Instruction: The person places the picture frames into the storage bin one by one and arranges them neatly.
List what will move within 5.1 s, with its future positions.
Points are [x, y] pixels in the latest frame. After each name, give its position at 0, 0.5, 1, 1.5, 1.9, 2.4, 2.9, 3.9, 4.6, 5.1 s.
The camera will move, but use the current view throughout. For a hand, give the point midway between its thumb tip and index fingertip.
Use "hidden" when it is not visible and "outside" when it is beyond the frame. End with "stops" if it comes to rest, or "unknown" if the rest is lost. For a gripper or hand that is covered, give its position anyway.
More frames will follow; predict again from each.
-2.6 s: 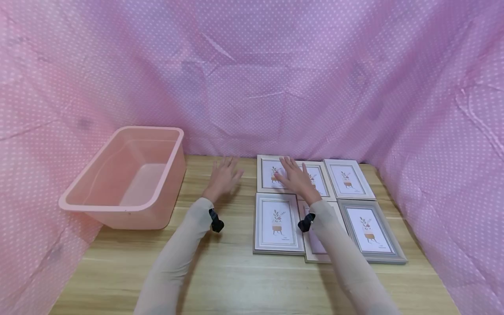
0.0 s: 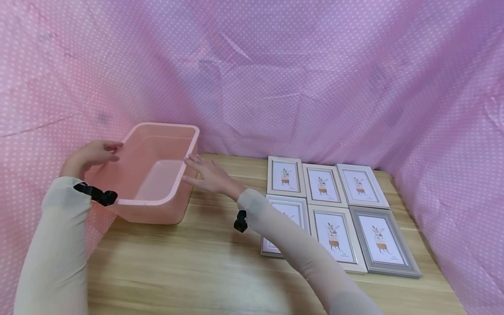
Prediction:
pink plastic storage bin: [153, 172] [159, 172] [180, 170] [205, 170] [220, 171] [232, 172] stops
left hand: [113, 151] [120, 152] [142, 151] [170, 150] [185, 151] [198, 153] [200, 154] [200, 148] stops
right hand: [179, 168] [190, 166] [211, 162] [238, 161] [255, 163] [268, 166] [272, 167] [283, 158] [349, 151] [367, 161]

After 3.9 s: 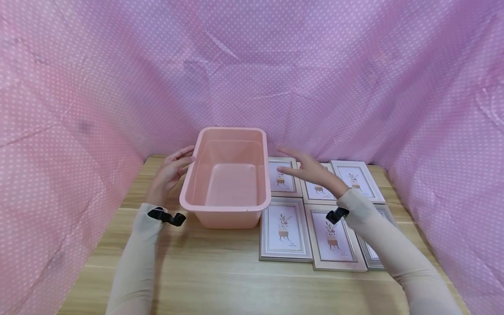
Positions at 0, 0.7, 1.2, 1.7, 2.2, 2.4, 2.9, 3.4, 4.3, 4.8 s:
right hand: [276, 159] [344, 149] [362, 158] [368, 165] [367, 171] [367, 172] [366, 175] [367, 175] [368, 175] [373, 169]

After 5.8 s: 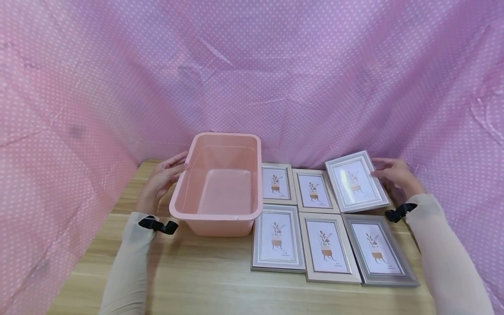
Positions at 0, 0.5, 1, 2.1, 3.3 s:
white picture frame: [356, 181] [353, 171] [342, 160] [308, 146] [279, 127]
right hand: [373, 168] [371, 156] [364, 145] [332, 132] [304, 110]

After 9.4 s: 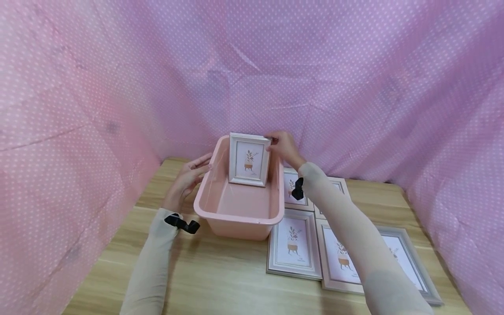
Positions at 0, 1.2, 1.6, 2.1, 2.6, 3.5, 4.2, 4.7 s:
right hand: [264, 142] [275, 137] [291, 145] [324, 158] [344, 172] [345, 184] [341, 186] [341, 186]

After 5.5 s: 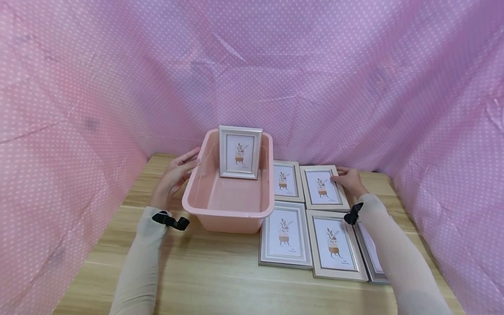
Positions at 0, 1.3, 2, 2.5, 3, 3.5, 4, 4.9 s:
beige picture frame: [323, 187] [324, 187] [325, 183] [325, 181] [324, 178] [325, 174] [318, 165] [301, 148]
right hand: [334, 173] [339, 171] [342, 165] [342, 162] [341, 159] [344, 154] [341, 145] [324, 123]

